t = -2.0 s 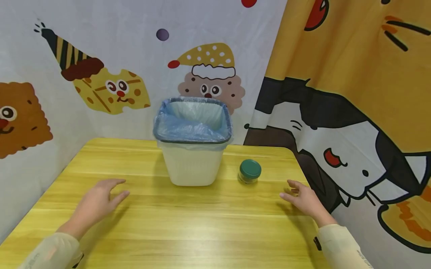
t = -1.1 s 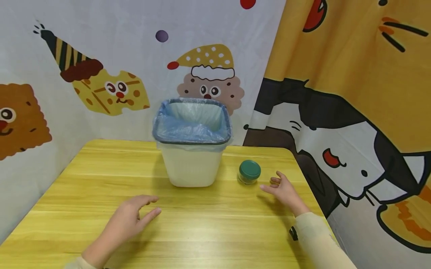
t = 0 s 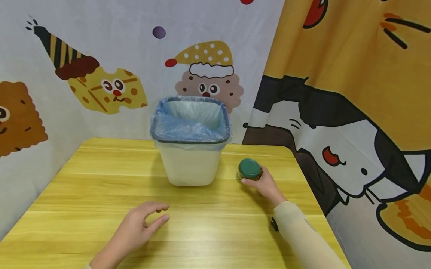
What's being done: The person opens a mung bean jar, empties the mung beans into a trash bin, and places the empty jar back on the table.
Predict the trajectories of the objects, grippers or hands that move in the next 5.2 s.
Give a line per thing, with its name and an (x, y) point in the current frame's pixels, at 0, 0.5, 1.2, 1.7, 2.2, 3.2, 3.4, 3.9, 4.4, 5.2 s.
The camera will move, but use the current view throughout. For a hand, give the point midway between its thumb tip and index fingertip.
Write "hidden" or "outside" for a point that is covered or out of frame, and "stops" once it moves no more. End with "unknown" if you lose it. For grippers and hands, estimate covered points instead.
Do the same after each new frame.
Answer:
clear mung bean jar: (247, 174) (247, 174) (257, 170) (253, 179) (231, 200) (221, 216) (221, 215) (223, 212) (226, 209) (222, 209)
green jar lid: (249, 167) (249, 168) (260, 159) (253, 166) (227, 188) (212, 208) (213, 207) stops
left hand: (169, 213) (170, 217) (172, 220) (176, 219) (192, 203) (222, 206) (223, 205) (225, 202) (227, 201) (222, 204)
right hand: (251, 172) (249, 172) (257, 164) (250, 175) (225, 199) (207, 220) (207, 218) (209, 216) (213, 213) (211, 212)

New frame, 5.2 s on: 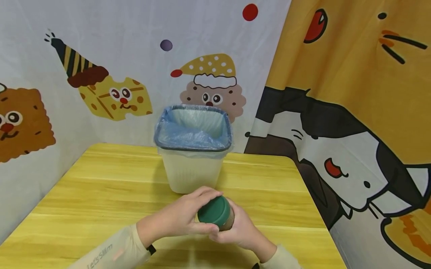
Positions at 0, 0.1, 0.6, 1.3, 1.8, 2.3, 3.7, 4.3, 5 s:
left hand: (222, 211) (222, 211) (219, 218) (218, 219) (219, 214) (218, 213) (220, 215) (218, 214) (215, 217)

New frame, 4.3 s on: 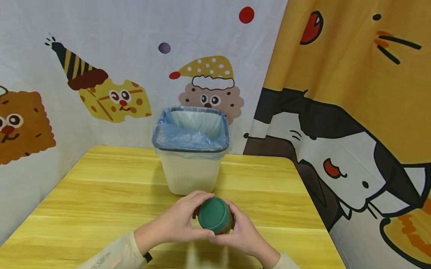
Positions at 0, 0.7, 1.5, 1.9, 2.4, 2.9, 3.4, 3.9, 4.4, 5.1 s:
clear mung bean jar: (220, 219) (218, 222) (217, 220) (217, 214) (215, 213) (215, 212) (213, 218) (213, 216) (215, 211) (217, 214)
green jar lid: (213, 214) (212, 218) (211, 215) (211, 211) (209, 210) (210, 207) (207, 213) (206, 212) (207, 207) (210, 209)
left hand: (216, 214) (213, 217) (213, 214) (213, 210) (212, 209) (213, 207) (213, 212) (213, 212) (213, 205) (213, 208)

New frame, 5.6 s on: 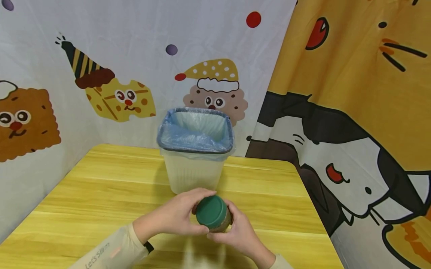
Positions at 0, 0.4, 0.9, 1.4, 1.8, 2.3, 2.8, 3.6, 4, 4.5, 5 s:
clear mung bean jar: (218, 216) (218, 214) (227, 209) (237, 205) (242, 204) (245, 204) (247, 204) (252, 205) stops
green jar lid: (211, 211) (210, 208) (194, 199) (170, 196) (165, 198) (158, 200) (145, 195) (133, 200) (132, 200) stops
left hand: (214, 212) (213, 208) (197, 199) (173, 196) (167, 198) (160, 199) (147, 195) (132, 202) (131, 202) (132, 199) (138, 188)
right hand: (213, 217) (214, 216) (223, 210) (233, 207) (238, 207) (240, 206) (243, 206) (248, 207) stops

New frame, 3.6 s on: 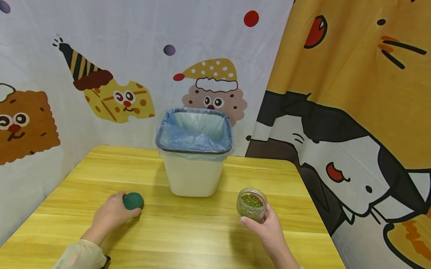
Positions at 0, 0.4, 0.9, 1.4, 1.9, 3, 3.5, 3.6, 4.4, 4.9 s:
clear mung bean jar: (252, 205) (252, 205) (252, 205) (255, 205) (258, 203) (269, 178) (268, 128) (264, 122) (236, 112) (231, 113)
left hand: (132, 203) (130, 204) (132, 200) (137, 189) (157, 168) (193, 160) (201, 160) (200, 159) (201, 155) (191, 158)
right hand: (248, 207) (248, 208) (247, 208) (250, 207) (253, 204) (265, 179) (263, 129) (259, 122) (236, 113) (232, 114)

